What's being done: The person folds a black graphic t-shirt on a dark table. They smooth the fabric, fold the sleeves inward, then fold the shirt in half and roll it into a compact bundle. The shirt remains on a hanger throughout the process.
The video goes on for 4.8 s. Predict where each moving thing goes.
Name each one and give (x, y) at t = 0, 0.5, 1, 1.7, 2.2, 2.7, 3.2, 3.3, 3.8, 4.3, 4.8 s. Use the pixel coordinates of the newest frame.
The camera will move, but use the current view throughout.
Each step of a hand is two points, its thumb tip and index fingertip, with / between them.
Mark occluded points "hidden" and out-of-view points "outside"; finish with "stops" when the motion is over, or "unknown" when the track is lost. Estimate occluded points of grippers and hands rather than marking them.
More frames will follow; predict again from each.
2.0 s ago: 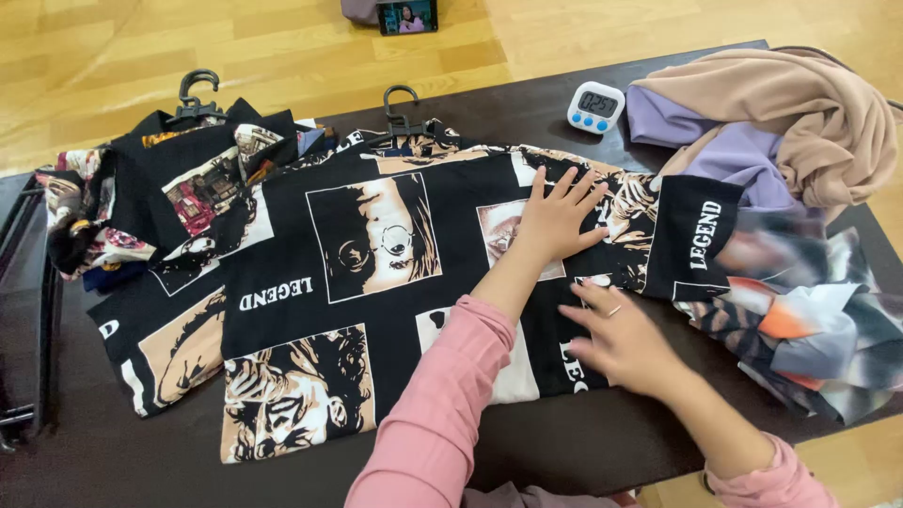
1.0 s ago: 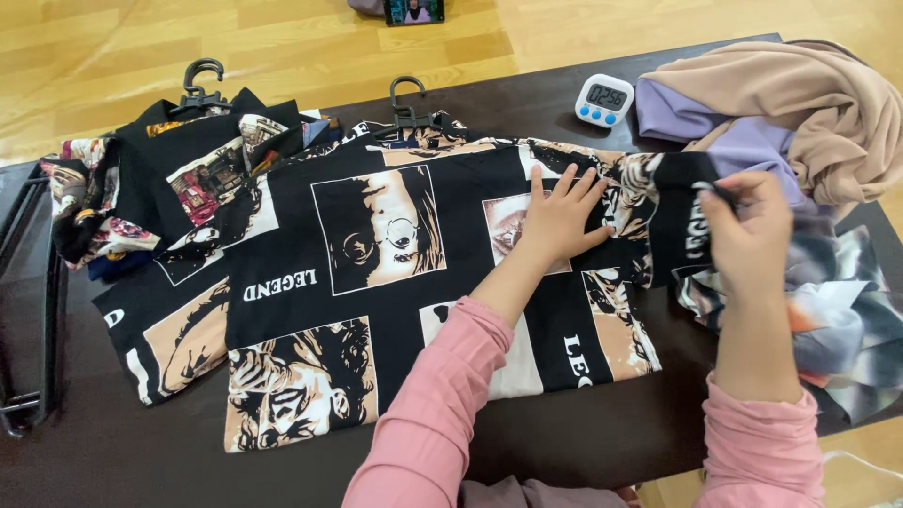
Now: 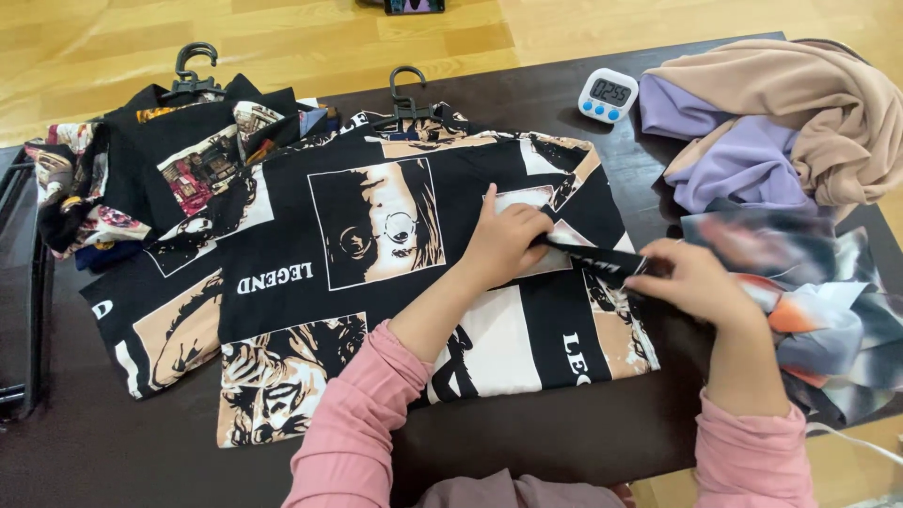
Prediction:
left hand: (546, 248)/(547, 231) (503, 219)/(530, 208) (504, 234)/(518, 224) (554, 319)/(561, 298) (560, 309)/(559, 299) (537, 234)/(532, 213) (532, 242)/(530, 214) (531, 241)/(530, 213) (546, 242)/(547, 213) (558, 279)/(553, 221) (561, 281)/(553, 225)
right hand: (633, 286)/(639, 260) (576, 304)/(576, 270) (591, 259)/(607, 219) (583, 263)/(599, 221) (587, 262)/(599, 222) (569, 287)/(567, 245) (570, 305)/(569, 296) (572, 304)/(574, 296) (590, 261)/(579, 240) (585, 251)/(591, 218) (549, 212)/(546, 179)

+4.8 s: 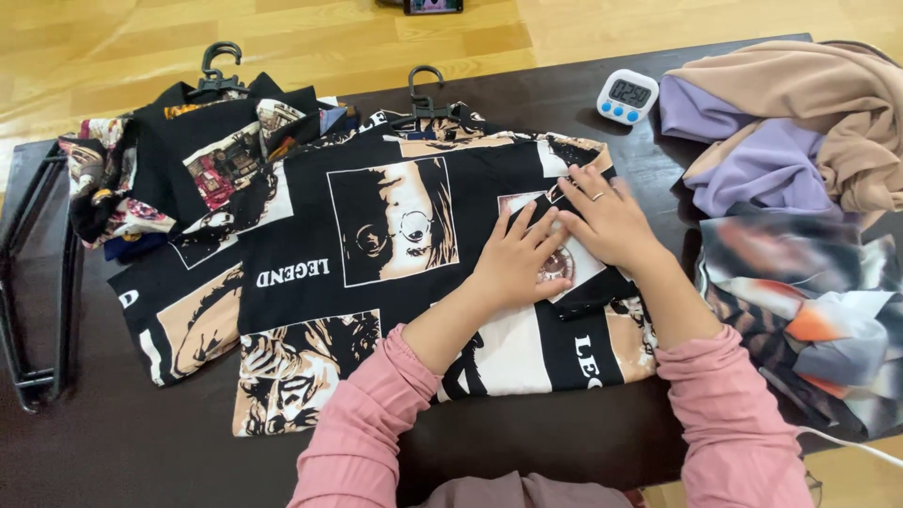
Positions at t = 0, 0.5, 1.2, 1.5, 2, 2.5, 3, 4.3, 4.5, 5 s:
left hand: (572, 286)/(565, 230) (572, 287)/(570, 228) (572, 284)/(569, 228) (571, 284)/(568, 227) (568, 280)/(566, 226) (570, 282)/(567, 230) (576, 330)/(582, 297) (576, 291)/(572, 287) (581, 302)/(572, 292) (585, 292)/(581, 287)
right hand: (560, 216)/(558, 183) (585, 192)/(601, 158) (573, 208)/(588, 172) (582, 200)/(601, 168) (586, 196)/(602, 168) (622, 185)/(632, 168) (632, 276)/(636, 275) (646, 290)/(637, 279) (650, 289)/(641, 276) (634, 276)/(633, 261)

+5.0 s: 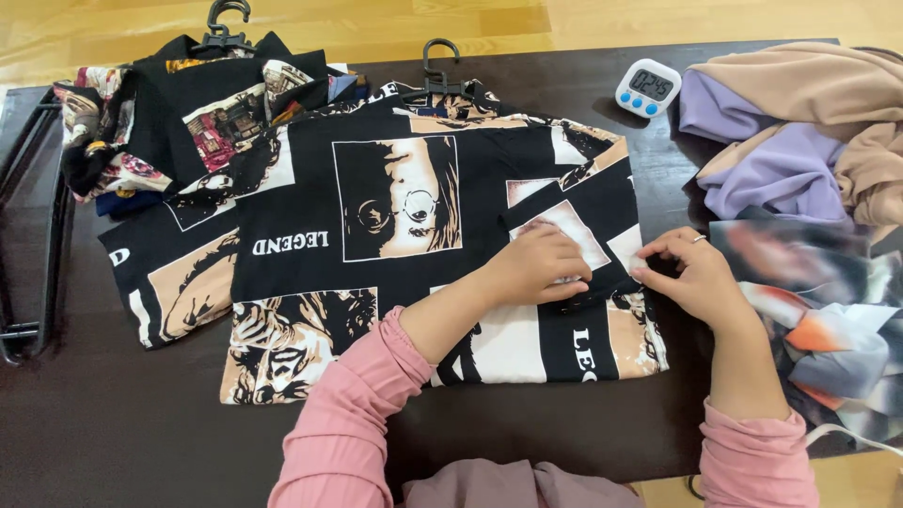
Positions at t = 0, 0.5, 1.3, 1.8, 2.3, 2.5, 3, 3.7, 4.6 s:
left hand: (586, 287)/(582, 281) (576, 277)/(582, 245) (525, 225)/(518, 202) (535, 219)/(535, 191) (565, 260)/(572, 218) (565, 260)/(572, 216) (566, 262)/(568, 217) (562, 254)/(562, 217) (560, 254)/(564, 214)
right hand: (635, 274)/(636, 258) (629, 268)/(635, 257) (561, 324)/(562, 290) (571, 315)/(573, 297) (596, 268)/(597, 234) (598, 242)/(607, 212) (566, 203)/(578, 166) (584, 189)/(608, 156) (574, 201)/(590, 163)

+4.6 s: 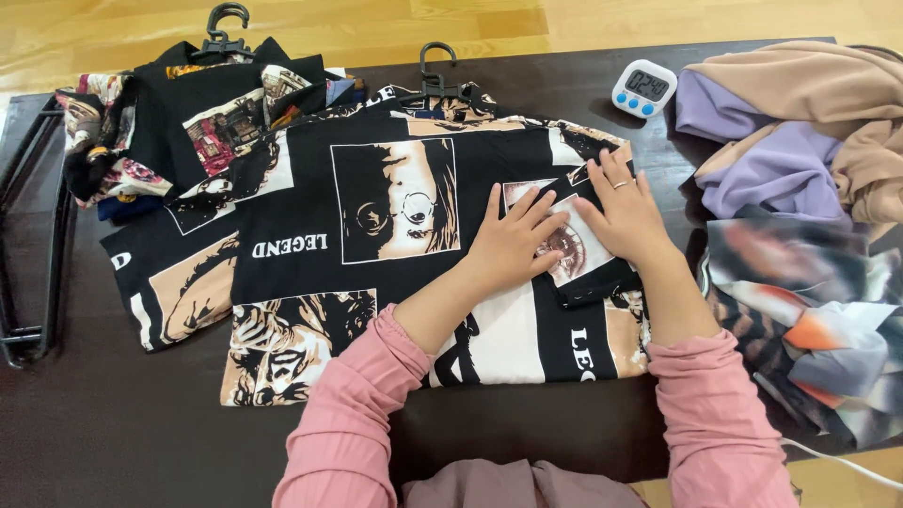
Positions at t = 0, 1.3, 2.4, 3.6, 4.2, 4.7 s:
left hand: (562, 255)/(565, 216) (506, 265)/(501, 211) (245, 274)/(222, 251) (300, 334)/(270, 292) (295, 333)/(260, 294) (293, 332)/(257, 293)
right hand: (575, 202)/(590, 164) (579, 252)/(598, 206) (523, 233)/(530, 187) (507, 236)/(510, 195) (653, 182)/(669, 164) (625, 184)/(643, 173)

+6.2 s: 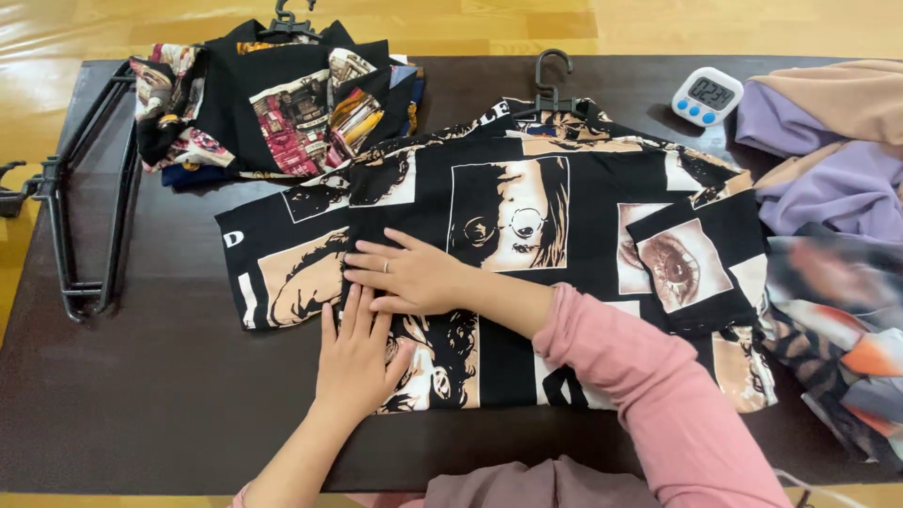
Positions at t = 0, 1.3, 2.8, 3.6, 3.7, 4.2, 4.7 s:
left hand: (413, 346)/(391, 299) (281, 289)/(220, 273) (449, 346)/(449, 310) (358, 310)/(353, 270) (363, 307)/(352, 270) (360, 299)/(355, 288) (355, 324)/(352, 318)
right hand: (370, 307)/(350, 275) (372, 279)/(364, 228) (413, 244)/(416, 223) (469, 219)/(471, 208) (473, 193)/(476, 178) (445, 309)/(437, 293) (453, 346)/(453, 327)

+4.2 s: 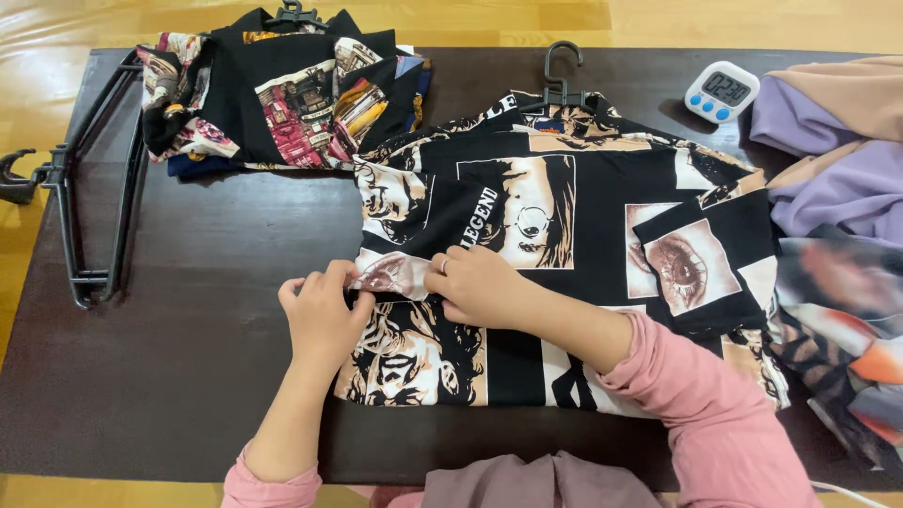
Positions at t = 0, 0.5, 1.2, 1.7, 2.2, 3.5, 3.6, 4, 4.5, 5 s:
black LEGEND graphic shirt on hanger: (562, 270) (561, 274) (555, 274) (553, 272) (554, 274) (559, 271) (557, 271) (555, 294) (559, 297) (551, 289)
left hand: (361, 292)/(355, 281) (355, 317)/(352, 311) (370, 191)/(358, 189) (346, 157)/(331, 144) (446, 254)/(433, 205) (458, 381)/(457, 363) (471, 407)/(472, 381) (470, 410)/(467, 410) (361, 205)/(355, 186) (363, 182)/(350, 185)
right hand: (446, 304)/(438, 288) (452, 342)/(453, 323) (711, 205)/(710, 204) (780, 199)/(771, 202) (653, 253)/(664, 220) (603, 379)/(607, 360) (588, 407)/(580, 381) (583, 402)/(577, 406) (708, 216)/(702, 191) (728, 203)/(726, 187)

